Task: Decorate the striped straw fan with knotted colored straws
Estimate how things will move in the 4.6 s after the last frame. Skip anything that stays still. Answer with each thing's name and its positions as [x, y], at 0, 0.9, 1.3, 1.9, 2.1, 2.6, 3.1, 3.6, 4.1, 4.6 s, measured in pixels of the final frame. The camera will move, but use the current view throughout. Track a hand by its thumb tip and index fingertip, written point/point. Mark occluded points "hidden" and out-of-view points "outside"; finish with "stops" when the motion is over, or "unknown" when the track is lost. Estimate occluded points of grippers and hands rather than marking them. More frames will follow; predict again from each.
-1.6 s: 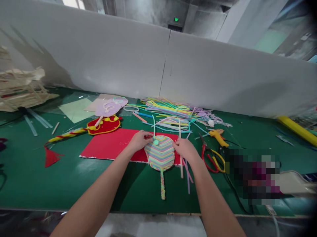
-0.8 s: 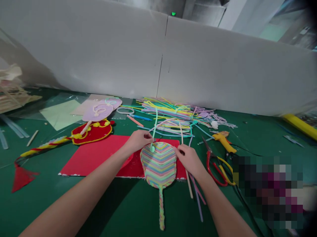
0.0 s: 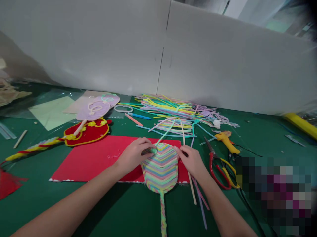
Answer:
pale peach pipe cleaner: [187, 160] [187, 160] [187, 160] [187, 160] [187, 160] [190, 156] [187, 154] [182, 154] [183, 154] [199, 142]
left hand: [153, 153]/[157, 149] [152, 153]/[156, 150] [152, 152]/[154, 150] [149, 147]/[151, 144] [150, 147]/[151, 146] [152, 148]/[152, 148] [148, 142]/[149, 142] [149, 143]/[150, 143] [147, 140]/[147, 140] [144, 134]/[144, 133]
right hand: [177, 148]/[182, 159] [177, 148]/[181, 159] [178, 148]/[182, 159] [182, 146]/[182, 152] [189, 143]/[190, 144] [188, 144]/[189, 148] [187, 142]/[189, 142] [180, 149]/[181, 145] [184, 152]/[179, 147] [201, 141]/[198, 138]

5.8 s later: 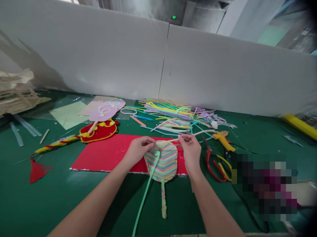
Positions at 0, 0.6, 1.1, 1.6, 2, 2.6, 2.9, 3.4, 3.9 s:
pale peach pipe cleaner: [182, 138] [189, 145] [190, 142] [198, 141] [201, 139] [201, 139] [198, 142] [206, 141] [174, 132]
left hand: [155, 144]/[156, 144] [156, 142]/[156, 141] [158, 153]/[158, 152] [160, 149]/[158, 149] [160, 151]/[159, 151] [159, 145]/[159, 146] [161, 146]/[161, 143] [159, 146]/[160, 144] [158, 143]/[157, 142]
right hand: [182, 136]/[183, 136] [163, 145]/[163, 145] [165, 149]/[166, 148] [166, 147]/[166, 145] [168, 147]/[167, 145] [166, 146]/[166, 142] [168, 145]/[168, 143] [168, 146]/[167, 142] [167, 146]/[166, 138]

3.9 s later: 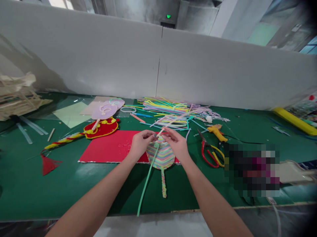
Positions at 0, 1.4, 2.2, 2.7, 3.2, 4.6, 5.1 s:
pale peach pipe cleaner: [170, 124] [150, 117] [151, 125] [146, 123] [149, 121] [145, 120] [170, 110]
left hand: [157, 135]/[156, 135] [161, 144]/[162, 144] [161, 143]/[163, 142] [160, 141]/[160, 140] [162, 144]/[162, 144] [163, 144]/[162, 144] [161, 142]/[161, 142]
right hand: [165, 137]/[163, 130] [163, 139]/[163, 140] [164, 140]/[164, 142] [163, 139]/[163, 142] [165, 141]/[163, 144] [164, 142]/[164, 145] [165, 137]/[167, 140]

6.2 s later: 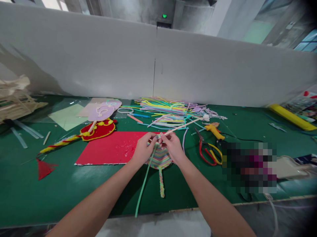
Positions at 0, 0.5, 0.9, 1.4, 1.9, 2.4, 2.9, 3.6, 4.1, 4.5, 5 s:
pale peach pipe cleaner: [182, 126] [176, 120] [176, 111] [181, 127] [165, 114] [182, 123] [147, 111] [184, 126] [179, 126] [182, 126] [191, 123]
left hand: [157, 138]/[158, 139] [157, 141]/[159, 144] [158, 142]/[160, 144] [156, 136]/[157, 141] [159, 144]/[159, 149] [157, 137]/[157, 142] [158, 147]/[156, 151] [158, 140]/[157, 145] [157, 137]/[158, 142] [156, 137]/[156, 142] [159, 140]/[159, 143]

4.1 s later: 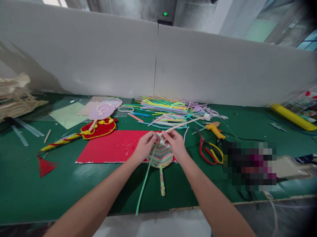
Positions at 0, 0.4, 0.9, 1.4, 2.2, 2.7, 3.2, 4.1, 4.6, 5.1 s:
pale peach pipe cleaner: [180, 125] [183, 125] [192, 122] [170, 113] [175, 114] [179, 116] [167, 116] [179, 116] [173, 112] [186, 134]

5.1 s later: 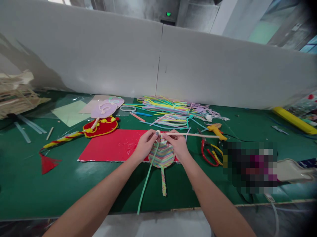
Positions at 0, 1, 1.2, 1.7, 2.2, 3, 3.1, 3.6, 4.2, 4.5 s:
pale peach pipe cleaner: [188, 134] [190, 122] [189, 129] [170, 113] [188, 122] [183, 118] [188, 121] [186, 127] [185, 128] [185, 123]
left hand: [159, 133]/[159, 138] [161, 136]/[161, 139] [158, 133]/[158, 139] [162, 142]/[161, 148] [159, 133]/[159, 138] [161, 140]/[162, 143] [161, 138]/[161, 140] [159, 134]/[159, 140] stops

